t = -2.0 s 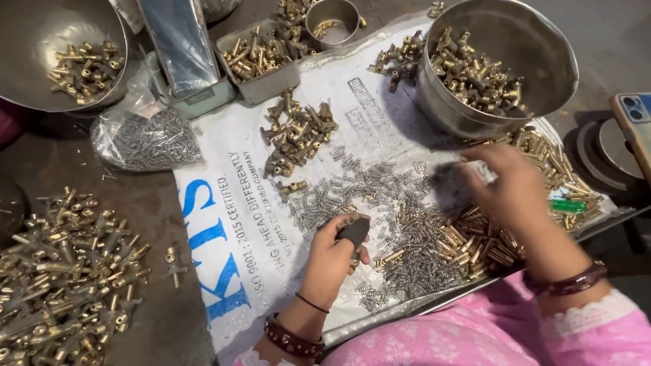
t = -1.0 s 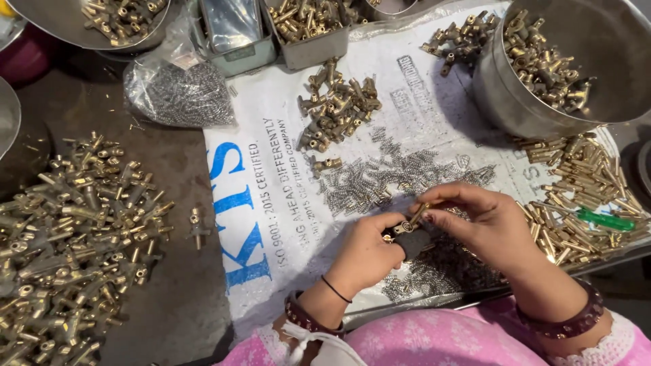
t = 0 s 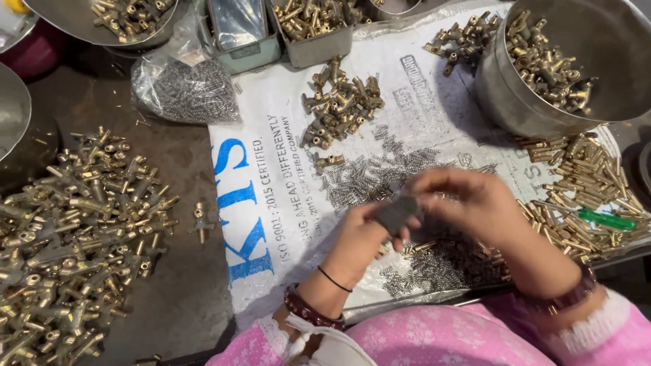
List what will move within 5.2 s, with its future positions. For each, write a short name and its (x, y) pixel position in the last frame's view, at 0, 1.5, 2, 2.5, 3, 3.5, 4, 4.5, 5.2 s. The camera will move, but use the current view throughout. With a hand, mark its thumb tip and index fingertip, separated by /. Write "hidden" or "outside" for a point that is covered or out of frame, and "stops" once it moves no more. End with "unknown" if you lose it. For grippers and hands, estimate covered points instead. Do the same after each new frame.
handful of brass fittings: (387, 244) (374, 228) (402, 277) (394, 271) (391, 258) (399, 237) (415, 242) (397, 223) (405, 220)
brass fitting with flange: (330, 162) (330, 162) (330, 162) (324, 156) (329, 153) (398, 235) (419, 240) (401, 221) (405, 217)
left hand: (400, 213)/(411, 220) (374, 197)/(391, 206) (428, 252)/(434, 259) (424, 241)/(432, 252) (412, 231)/(421, 233) (412, 246)/(427, 232) (420, 260)/(430, 252) (412, 232)/(418, 211) (418, 231)/(424, 221)
right hand: (426, 203)/(418, 190) (400, 218)/(400, 206) (348, 171)/(343, 156) (332, 160)/(333, 149) (337, 158)/(335, 145) (356, 146)/(350, 137) (341, 154)/(344, 154) (426, 217)/(420, 207) (558, 188)/(558, 174)

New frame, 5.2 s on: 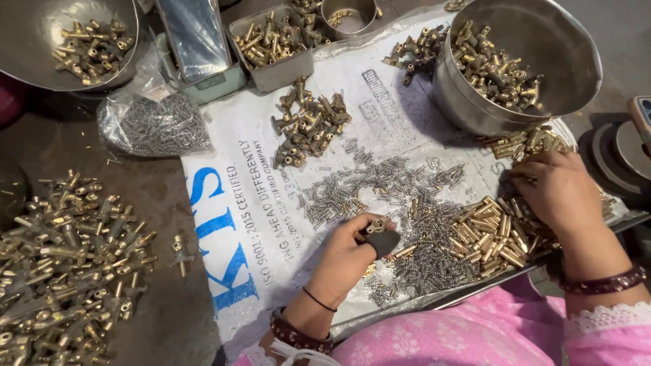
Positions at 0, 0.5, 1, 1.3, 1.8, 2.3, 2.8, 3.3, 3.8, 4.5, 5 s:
small heap of brass fittings: (309, 124) (309, 124) (309, 124) (309, 124) (309, 124) (309, 124) (309, 124) (309, 124) (305, 118) (312, 120) (328, 150)
handful of brass fittings: (375, 228) (376, 234) (367, 270) (359, 249) (353, 239) (354, 240) (353, 249) hidden hidden hidden hidden
left hand: (389, 237)/(394, 227) (392, 243)/(399, 236) (389, 245)/(398, 238) (365, 221)/(382, 222) (342, 200)/(370, 222) (345, 208)/(368, 216) (356, 211)/(375, 222) (41, 222)/(8, 222) (278, 149)/(272, 118) (295, 106)/(292, 82) (266, 173)/(268, 157)
right hand: (517, 181)/(516, 168) (400, 211)/(393, 202) (392, 234)/(389, 223) (395, 201)/(388, 192) (381, 198)/(375, 189) (374, 225)/(370, 213) (376, 235)/(376, 224) (453, 225)/(451, 214) (391, 180)/(386, 167) (314, 88)/(310, 78) (414, 155)/(400, 152)

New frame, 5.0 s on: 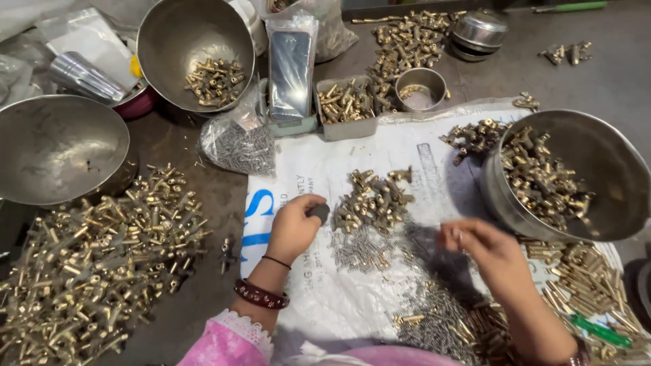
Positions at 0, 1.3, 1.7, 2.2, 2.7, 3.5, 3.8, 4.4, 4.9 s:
handful of brass fittings: hidden (364, 258) (397, 296) (400, 296) (392, 296) (399, 306) (392, 303) (377, 298) (376, 293)
left hand: (318, 212)/(322, 197) (349, 257)/(360, 236) (401, 307)/(410, 288) (417, 313)/(424, 304) (408, 312)/(413, 305) (405, 325)/(415, 315) (407, 316)/(410, 320) (377, 269)/(390, 295) (371, 273)/(383, 291)
right hand: (459, 235)/(446, 226) (393, 307)/(389, 292) (428, 297)/(424, 285) (511, 285)/(506, 270) (499, 304)/(495, 290) (418, 293)/(414, 292) (409, 313)/(406, 300) (404, 298)/(398, 283) (390, 301)/(391, 289)

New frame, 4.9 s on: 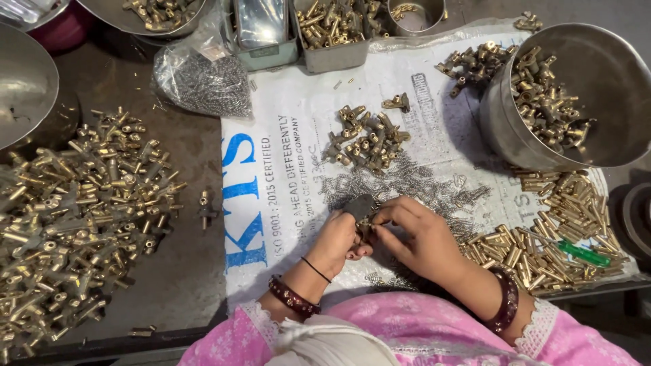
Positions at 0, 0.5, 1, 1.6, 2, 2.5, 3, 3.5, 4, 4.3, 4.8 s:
handful of brass fittings: (364, 228) (367, 234) (373, 233) (381, 232) (381, 235) (382, 232) (379, 228) (375, 224) (380, 229) (384, 231) (358, 225)
left hand: (358, 209)/(371, 226) (366, 208)/(379, 231) (380, 235)/(396, 238) (385, 255)/(399, 232) (391, 246)/(406, 231) (393, 247)/(404, 229) (386, 244)/(395, 235) (396, 237)/(401, 227) (382, 246)/(398, 228) (383, 250)/(398, 233) (357, 198)/(370, 224)
right hand: (380, 232)/(381, 221) (380, 232)/(385, 223) (401, 160)/(402, 149) (446, 177)/(442, 167) (422, 159)/(416, 146) (402, 232)/(401, 220) (389, 258)/(378, 213) (500, 245)/(490, 226) (405, 215)/(398, 204) (401, 227)/(394, 214) (402, 213)/(386, 202)

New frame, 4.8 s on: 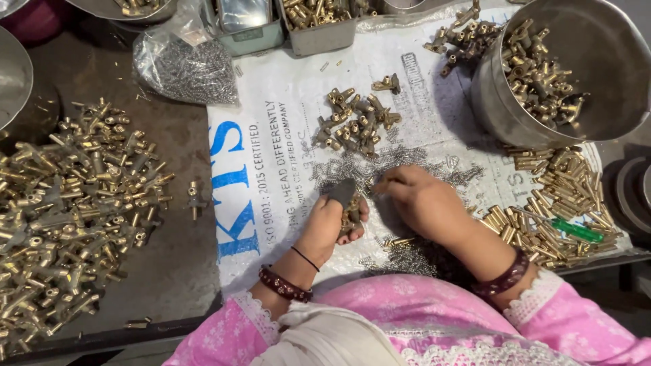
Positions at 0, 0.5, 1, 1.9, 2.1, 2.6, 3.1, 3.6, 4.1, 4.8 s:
handful of brass fittings: (352, 213) (352, 215) (352, 215) (356, 227) (355, 229) (351, 235) (379, 200) (379, 218) (370, 210) (364, 219)
left hand: (351, 186)/(365, 212) (349, 186)/(363, 216) (347, 180)/(365, 214) (357, 195)/(371, 213) (359, 199)/(375, 212) (371, 209)/(377, 221) (377, 216)/(381, 195) (390, 231)/(390, 218) (383, 220)/(390, 218) (376, 232)/(391, 213)
right hand: (397, 199)/(380, 188) (389, 200)/(382, 191) (379, 193)/(380, 186) (374, 218)/(372, 209) (375, 220)/(377, 210) (379, 138)/(378, 128) (416, 154)/(413, 147) (370, 151)/(374, 147) (398, 162)/(400, 145) (394, 225)/(386, 213)

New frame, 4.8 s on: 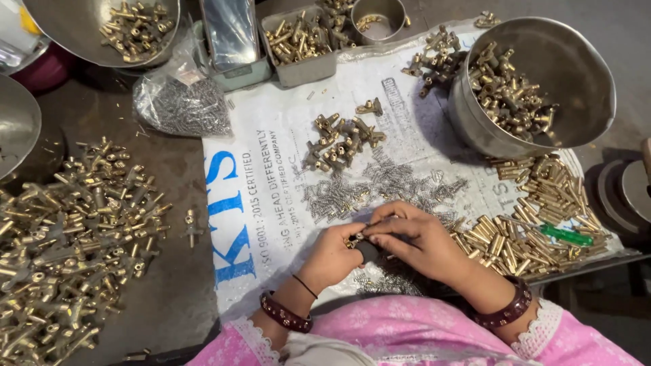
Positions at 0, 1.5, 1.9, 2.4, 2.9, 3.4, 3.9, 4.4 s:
handful of brass fittings: (354, 240) (362, 248) (350, 269) (344, 246) (342, 241) (343, 252) hidden hidden
left hand: (367, 252)/(379, 233) (367, 262)/(378, 249) (369, 248)/(377, 252) (343, 213)/(359, 235) (341, 209)/(357, 228) (344, 223)/(358, 228) (53, 248)/(32, 234) (344, 209)/(357, 202)
right hand: (380, 244)/(373, 233) (378, 240)/(372, 233) (378, 244)/(372, 233) (370, 214)/(366, 208) (370, 231)/(367, 223) (363, 243)/(363, 233) (394, 162)/(389, 149) (378, 181)/(382, 168)

